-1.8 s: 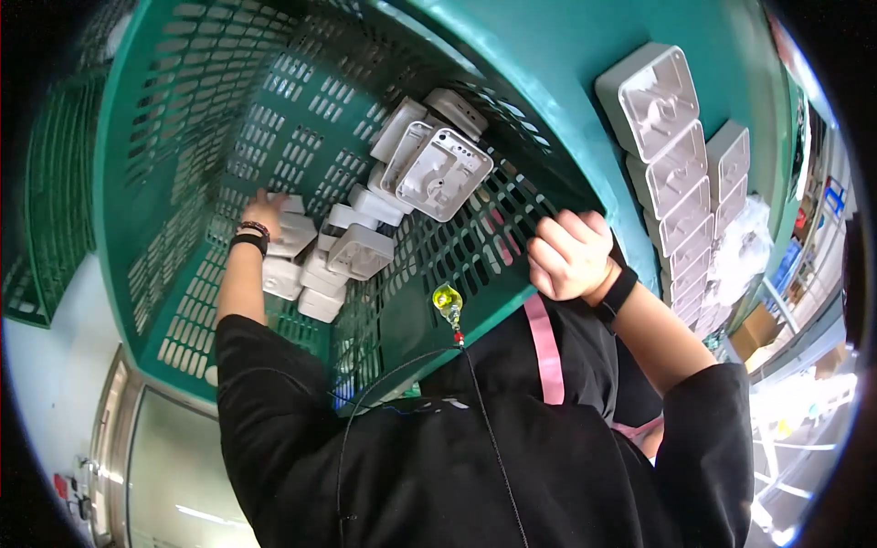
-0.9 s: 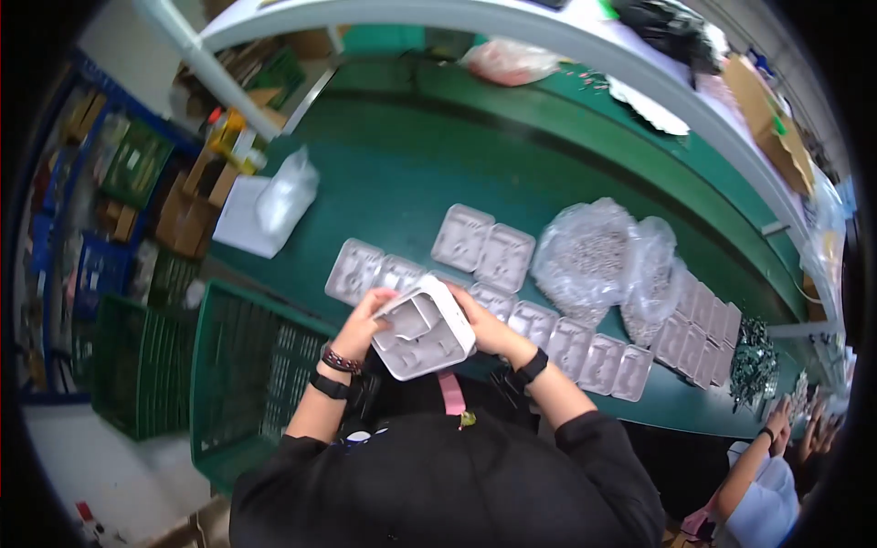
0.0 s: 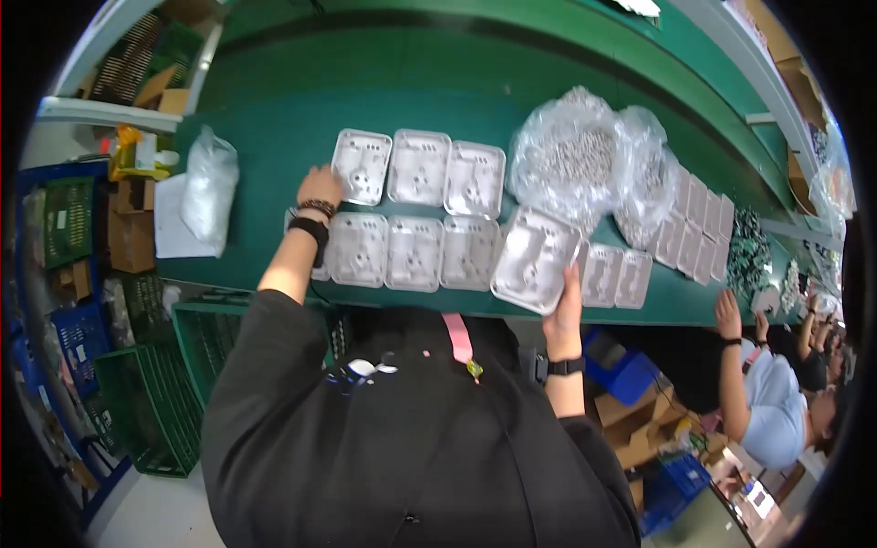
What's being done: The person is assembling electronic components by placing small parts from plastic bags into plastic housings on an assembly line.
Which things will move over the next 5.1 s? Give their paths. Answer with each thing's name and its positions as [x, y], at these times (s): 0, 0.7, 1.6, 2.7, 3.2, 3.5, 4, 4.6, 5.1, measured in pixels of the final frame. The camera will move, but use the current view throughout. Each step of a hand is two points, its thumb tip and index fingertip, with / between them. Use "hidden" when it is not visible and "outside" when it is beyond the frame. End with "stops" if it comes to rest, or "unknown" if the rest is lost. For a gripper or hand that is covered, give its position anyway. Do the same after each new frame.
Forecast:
grey plastic housing: [536, 259] [314, 155] [325, 161] stops
handful of small grey buttons: hidden hidden hidden hidden hidden [572, 139] [649, 284] [645, 300] [618, 306]
left hand: [336, 180]/[327, 169] [303, 169]/[288, 161] [563, 185]/[566, 160] [572, 141]/[566, 128] [562, 150]/[557, 136] [575, 136]/[562, 129] [653, 284]/[640, 301] [651, 307]/[640, 308] [628, 310]/[619, 309]
right hand: [565, 265]/[560, 247] [472, 253]/[470, 240] [561, 295]/[561, 285] [629, 304]/[630, 292] [628, 308]/[631, 296] [629, 308]/[632, 296] [649, 292]/[651, 273] [650, 304]/[651, 296] [638, 291]/[642, 287]

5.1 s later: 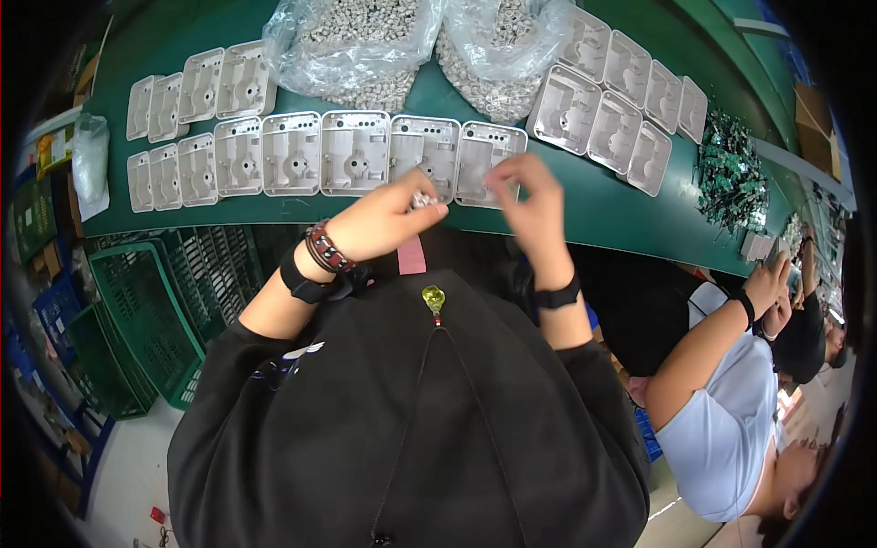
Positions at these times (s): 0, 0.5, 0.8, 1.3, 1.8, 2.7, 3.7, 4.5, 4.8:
handful of small grey buttons: [423, 201] [397, 176] [397, 183] [405, 202] [396, 213] [330, 194] [354, 190] [268, 186] [238, 187]
left hand: [441, 208]/[432, 207] [416, 176]/[406, 187] [422, 188]/[414, 192] [427, 212]/[418, 199] [396, 217]/[422, 234] [336, 173]/[344, 205] [355, 189]/[371, 200] [259, 175]/[272, 195] [234, 175]/[241, 200]
right hand: [491, 183]/[495, 176] [506, 141]/[507, 140] [511, 149]/[505, 139] [452, 188]/[444, 165] [426, 229]/[421, 220] [451, 132]/[455, 128] [455, 143]/[444, 129] [276, 197]/[270, 187] [240, 192]/[241, 186]

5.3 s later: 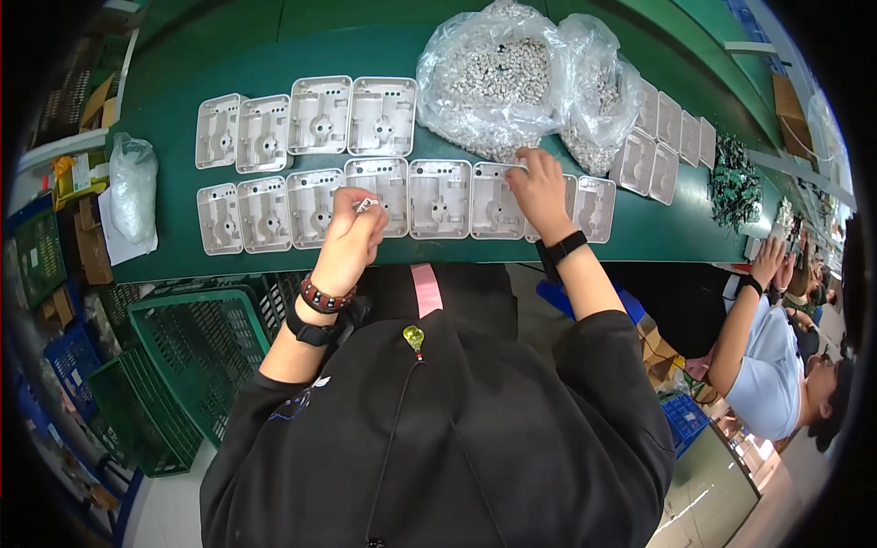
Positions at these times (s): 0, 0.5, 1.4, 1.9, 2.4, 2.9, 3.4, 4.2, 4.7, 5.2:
handful of small grey buttons: [366, 205] [393, 215] [427, 244] [371, 240] [324, 238] [369, 224] [399, 233] [286, 230] [283, 223] [253, 259]
left hand: [374, 202]/[377, 198] [399, 219]/[406, 205] [424, 243]/[438, 239] [383, 204]/[401, 204] [308, 209]/[318, 204] [353, 214]/[370, 205] [384, 227]/[391, 221] [280, 223]/[289, 217] [283, 228]/[291, 216] [249, 235]/[252, 221]
right hand: [516, 177]/[520, 172] [508, 187]/[507, 172] [442, 248]/[442, 237] [464, 195]/[471, 188] [453, 170]/[455, 167] [452, 181]/[451, 169] [450, 189]/[445, 170] [290, 235]/[290, 226] [278, 232]/[279, 223] [384, 162]/[387, 158]

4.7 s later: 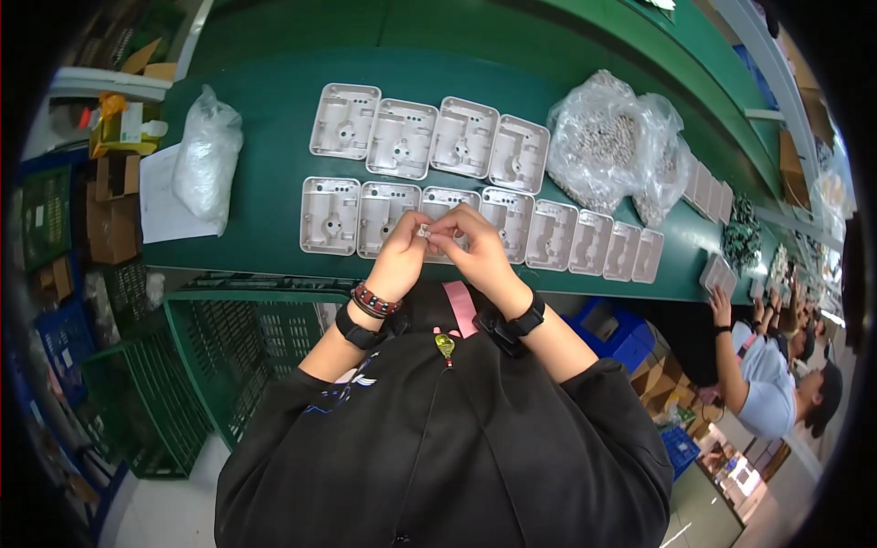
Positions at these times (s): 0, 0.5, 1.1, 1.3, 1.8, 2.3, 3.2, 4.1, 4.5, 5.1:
handful of small grey buttons: [422, 233] [376, 264] [368, 269] hidden hidden hidden [356, 242] [356, 234] hidden hidden
left hand: [422, 238]/[433, 227] [376, 239]/[379, 224] [359, 235]/[353, 225] [367, 229]/[370, 223] [390, 241]/[399, 244] [386, 244]/[388, 253] [353, 235]/[354, 225] [356, 237]/[362, 219] [362, 248]/[365, 223] [327, 233]/[331, 222]
right hand: [432, 241]/[435, 233] [519, 194]/[524, 192] [505, 196]/[509, 193] [509, 194]/[511, 191] [457, 224]/[445, 216] [403, 252]/[406, 244] [460, 196]/[460, 194] [381, 230]/[369, 213] [374, 246]/[368, 240] [410, 192]/[410, 189]

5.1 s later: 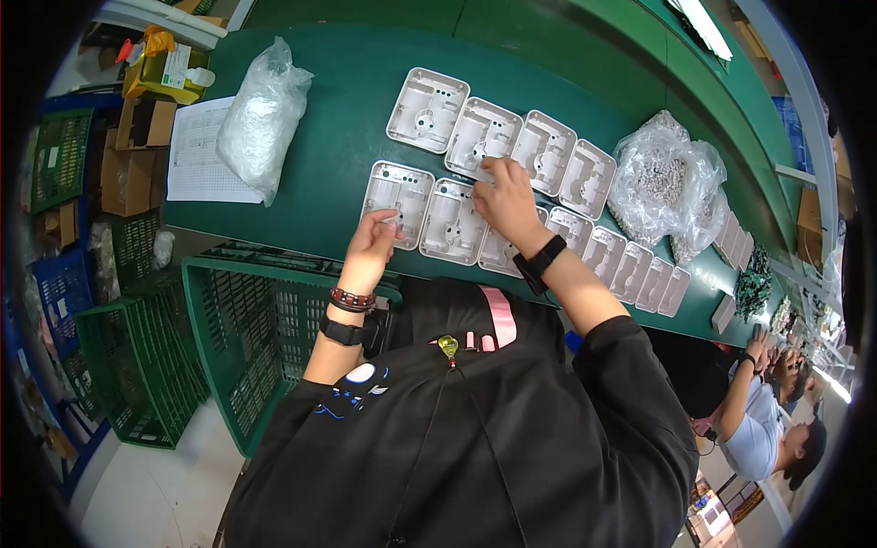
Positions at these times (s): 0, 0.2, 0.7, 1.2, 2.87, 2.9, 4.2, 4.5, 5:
handful of small grey buttons: hidden hidden hidden hidden hidden hidden hidden [568, 243] [507, 241]
left hand: [392, 224]/[396, 213] [385, 223]/[392, 215] [400, 230]/[405, 223] [423, 242]/[424, 232] [475, 249]/[475, 239] [479, 249]/[480, 238] [518, 178]/[537, 189] [539, 202]/[575, 210] [495, 187]/[538, 195]
right hand: [479, 198]/[481, 195] [472, 197]/[475, 194] [466, 199]/[465, 194] [461, 192]/[463, 190] [643, 162]/[648, 155] [644, 160]/[647, 153] [620, 171]/[608, 168] [556, 254]/[554, 238] [531, 242]/[531, 230]

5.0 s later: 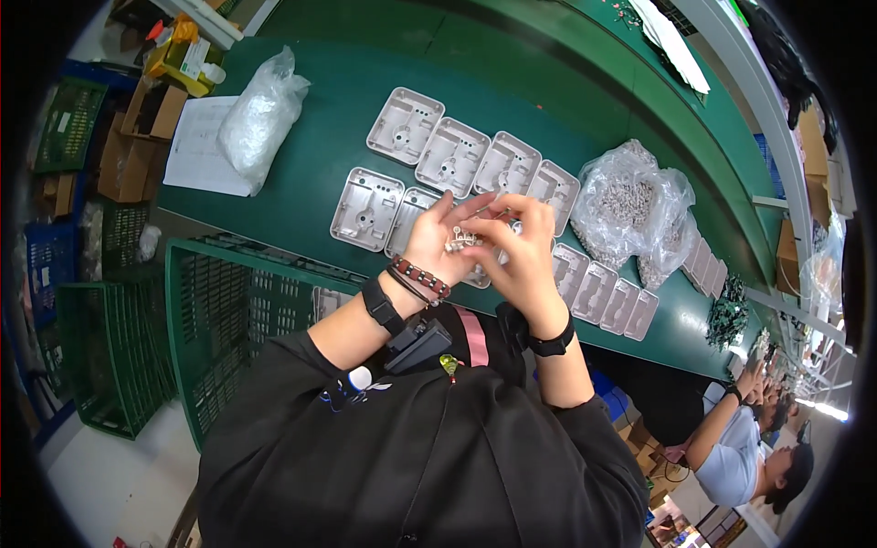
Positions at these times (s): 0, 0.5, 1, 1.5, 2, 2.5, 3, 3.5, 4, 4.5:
handful of small grey buttons: [462, 240] [407, 262] [355, 260] [387, 257] [420, 255] [452, 252] [520, 261] [528, 256] [519, 255] hidden
small grey button: hidden hidden hidden hidden hidden hidden [539, 260] [551, 263] [543, 260] [543, 241]
left hand: [453, 190]/[493, 198] [406, 236]/[420, 255] [378, 260]/[372, 261] [358, 262]/[359, 255] [380, 259]/[392, 258] [439, 219]/[461, 230] [536, 270]/[532, 265] [547, 268]/[538, 260] [544, 271]/[535, 262] [397, 203]/[392, 196]
right hand: [481, 236]/[480, 223] [420, 249]/[426, 241] [387, 257]/[386, 251] [397, 188]/[398, 184] [403, 191]/[398, 182] [452, 261]/[456, 240] [547, 265]/[549, 255] [558, 266]/[559, 256] [549, 266]/[550, 256] [546, 246]/[551, 243]

